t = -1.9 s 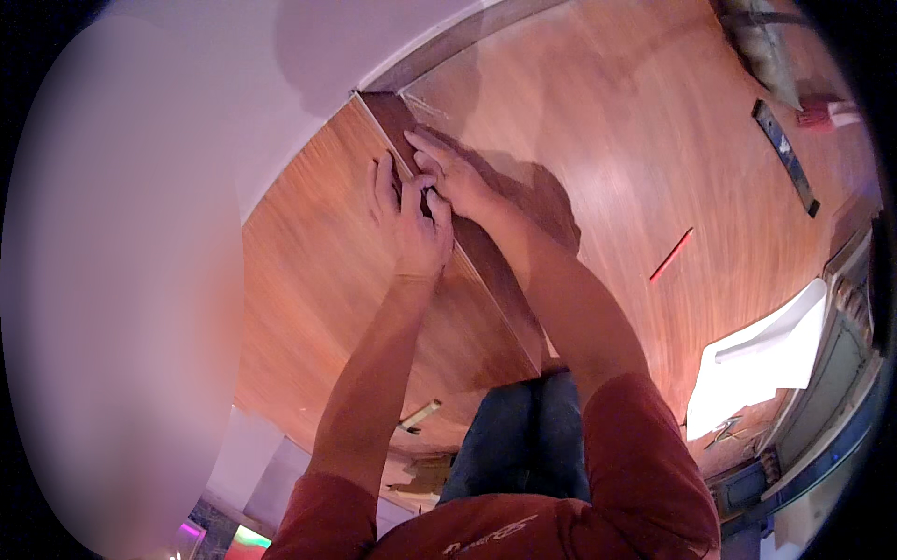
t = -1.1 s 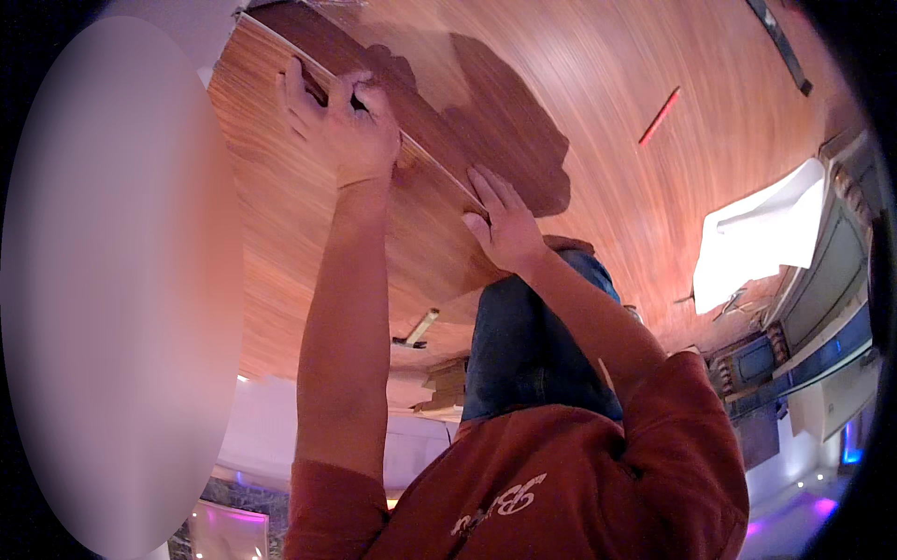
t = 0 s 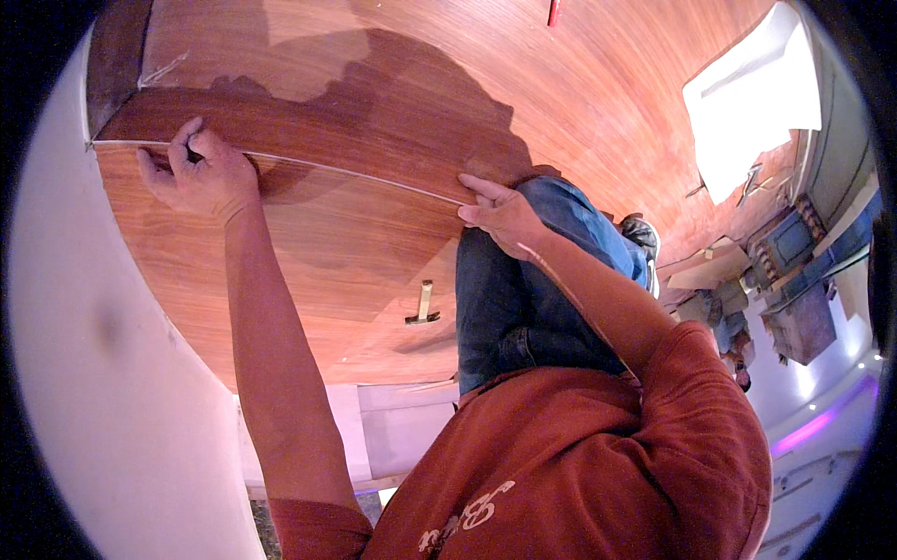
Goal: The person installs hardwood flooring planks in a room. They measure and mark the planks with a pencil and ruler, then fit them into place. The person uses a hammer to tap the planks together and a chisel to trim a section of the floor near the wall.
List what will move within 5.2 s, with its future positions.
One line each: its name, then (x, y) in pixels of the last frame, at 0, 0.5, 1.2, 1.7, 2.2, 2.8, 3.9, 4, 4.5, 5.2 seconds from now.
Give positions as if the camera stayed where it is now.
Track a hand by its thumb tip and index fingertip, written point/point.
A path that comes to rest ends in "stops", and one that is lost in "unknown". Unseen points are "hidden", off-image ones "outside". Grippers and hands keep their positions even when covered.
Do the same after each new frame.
short wood-grain plank: (329, 136) (327, 135) (326, 135) (326, 135) (336, 141) (383, 156) (337, 140) (345, 150) hidden hidden
long wood-grain flooring plank: hidden hidden hidden hidden hidden hidden hidden hidden (524, 409) (540, 364)
left hand: (196, 125)/(197, 120) (198, 127)/(196, 120) (198, 129)/(197, 117) (196, 132)/(193, 117) (212, 121)/(177, 117) (372, 161)/(315, 149) (375, 152)/(328, 137) (392, 166)/(344, 151) (518, 378)/(504, 383) (554, 332)/(548, 348)
right hand: (461, 212)/(458, 184) (468, 203)/(461, 184) (473, 200)/(465, 185) (471, 195)/(463, 197) (458, 186)/(446, 186) (456, 184)/(440, 182) (504, 187)/(489, 177) (497, 190)/(483, 176) (555, 200)/(539, 181) (536, 181)/(529, 156)

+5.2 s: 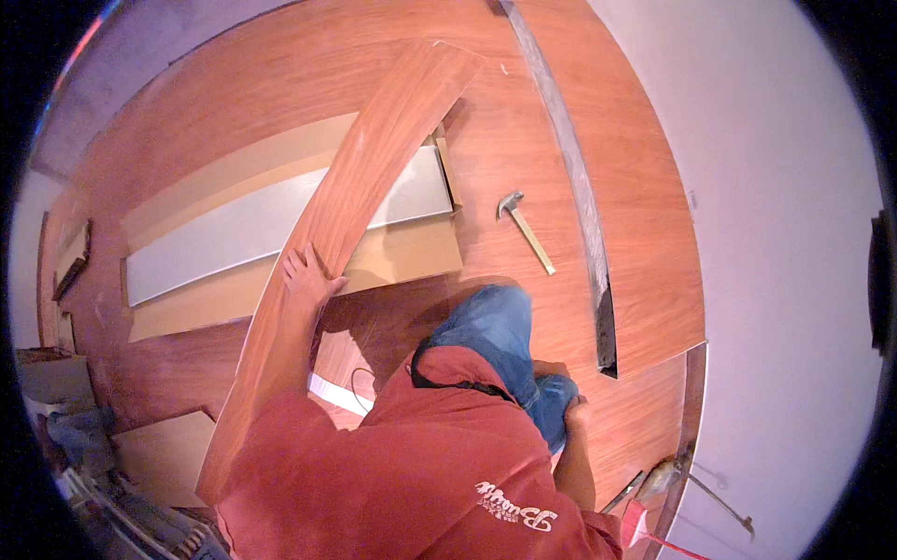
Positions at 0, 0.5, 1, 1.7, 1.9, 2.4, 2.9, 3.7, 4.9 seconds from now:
long wood-grain flooring plank: (329, 231) (322, 242) (358, 218) (648, 222) (709, 308) (673, 363) (677, 388) (648, 316) (569, 192)
left hand: (341, 281)/(304, 242) (352, 282)/(326, 253) (369, 213)/(359, 190) (530, 332)/(545, 252) (531, 356)/(561, 295) (562, 370)/(602, 309) (552, 386)/(587, 333) (622, 308)/(626, 307) (562, 167)/(553, 177)
right hand: (575, 395)/(576, 396) (571, 400)/(574, 401) (533, 338)/(536, 325) (684, 286)/(670, 241) (677, 319)/(653, 314) (644, 373)/(625, 346) (653, 400)/(629, 391) (640, 382)/(637, 364) (593, 342)/(596, 347)

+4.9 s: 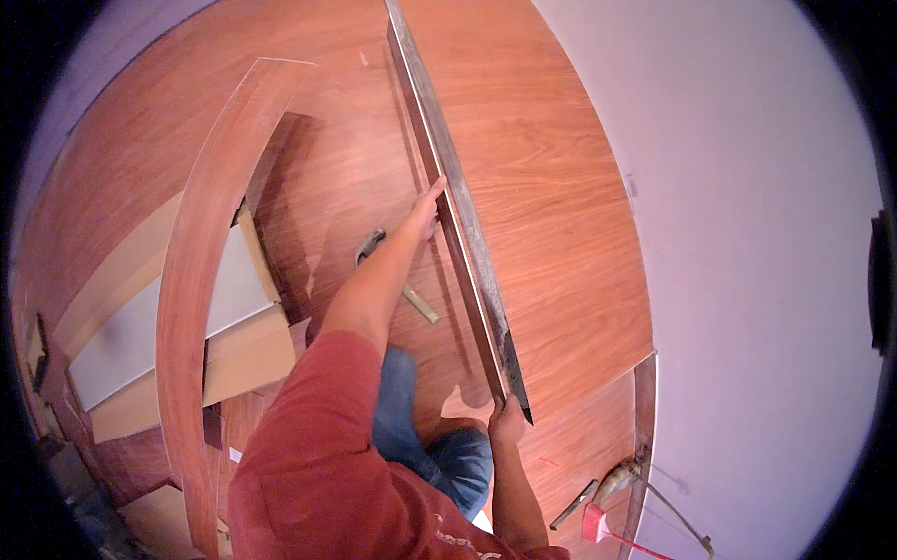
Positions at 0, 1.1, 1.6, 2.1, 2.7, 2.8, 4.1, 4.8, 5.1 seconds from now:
long wood-grain flooring plank: (448, 217) (465, 239) (465, 254) (480, 278) (480, 260) (480, 260) (456, 215) (466, 247) (478, 275)
left hand: (442, 179)/(440, 186) (456, 199)/(457, 206) (463, 227)/(465, 232) (483, 277)/(477, 265) (467, 264)/(460, 245) (461, 260)/(454, 241) (483, 226)/(459, 208) stops
right hand: (499, 397)/(504, 399) (510, 391)/(512, 387) (509, 439)/(510, 436) (506, 436)/(503, 433) (479, 442)/(480, 436) (479, 441)/(479, 436) (505, 395)/(524, 379) stops

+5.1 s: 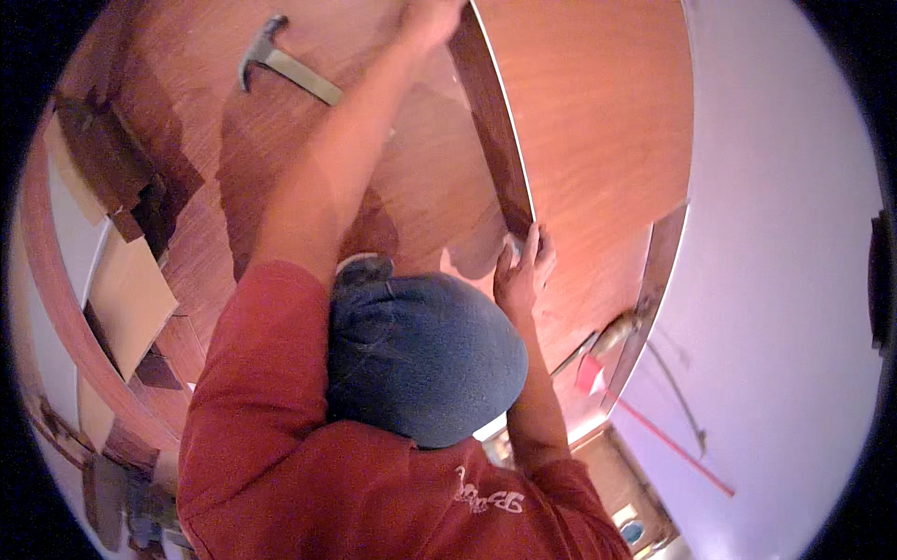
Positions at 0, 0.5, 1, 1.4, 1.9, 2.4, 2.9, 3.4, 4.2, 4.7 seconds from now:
long wood-grain flooring plank: (472, 56) (493, 130) (471, 80) (472, 59) (465, 52) (477, 75) (479, 83) (473, 79) (475, 120) (467, 112)
left hand: outside outside (494, 65)/(469, 27) (491, 102)/(503, 90) (491, 100)/(497, 88) (501, 125)/(506, 117) (504, 138)/(510, 128) (504, 140)/(510, 133) (514, 160)/(546, 164) (507, 166)/(545, 160)
right hand: (510, 249)/(538, 225) (523, 330)/(548, 327) (514, 331)/(530, 327) (511, 327)/(528, 322) (511, 324)/(527, 320) (510, 324)/(526, 320) (510, 323)/(525, 318) (508, 310)/(520, 301) (524, 265)/(531, 262) (523, 266)/(531, 261)

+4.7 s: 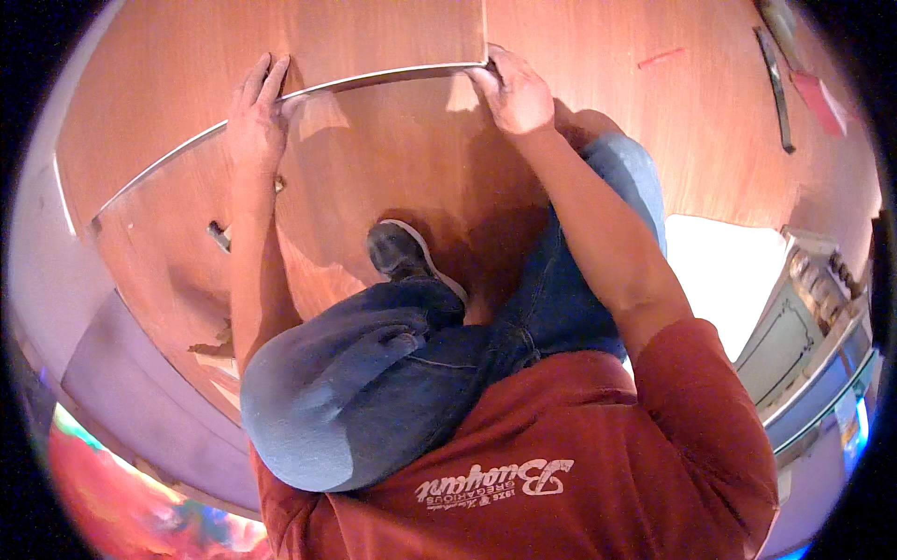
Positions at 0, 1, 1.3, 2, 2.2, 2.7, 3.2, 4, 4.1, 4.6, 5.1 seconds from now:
long wood-grain flooring plank: (287, 98) (323, 82) (289, 80) (240, 93) stops
left hand: (292, 95)/(280, 59) (308, 92)/(331, 92) (310, 84)/(333, 83) (374, 303)/(357, 296) (392, 325)/(375, 317) (395, 322)/(378, 314) (302, 370)/(292, 358) outside outside outside (237, 507)/(203, 485)
right hand: (470, 71)/(484, 51) (487, 72)/(508, 57) (499, 70)/(515, 44) (567, 96)/(576, 53) (571, 75)/(563, 38) (455, 167)/(448, 138) (449, 178)/(451, 160) (353, 284)/(326, 231) (161, 552)/(86, 474) unknown

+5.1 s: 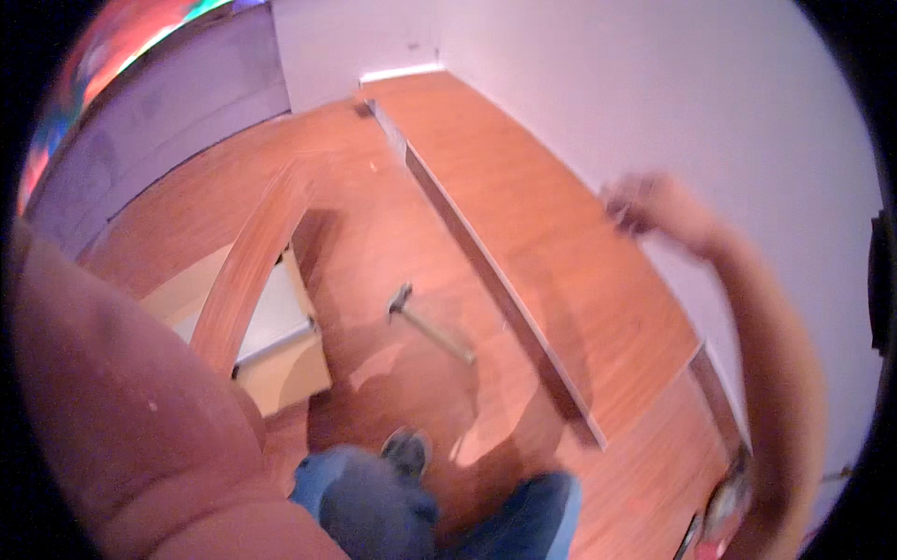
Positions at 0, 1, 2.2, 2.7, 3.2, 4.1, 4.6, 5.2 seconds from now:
long wood-grain flooring plank: (491, 280) (382, 222) (362, 194) (356, 195) (358, 194) (376, 212) (373, 224) (409, 266)
left hand: (306, 290)/(336, 251) (330, 249)/(320, 241) (336, 262)/(328, 251) (336, 263)/(329, 252) (336, 265)/(328, 252) (333, 266)/(326, 253) (327, 257)/(319, 247) (404, 262)/(397, 263)
right hand: (605, 194)/(610, 214) (432, 263)/(431, 241) (394, 187)/(393, 159) (396, 194)/(395, 165) (396, 194)/(396, 166) (419, 240)/(425, 207) (415, 239)/(420, 207) (415, 219)/(413, 194)

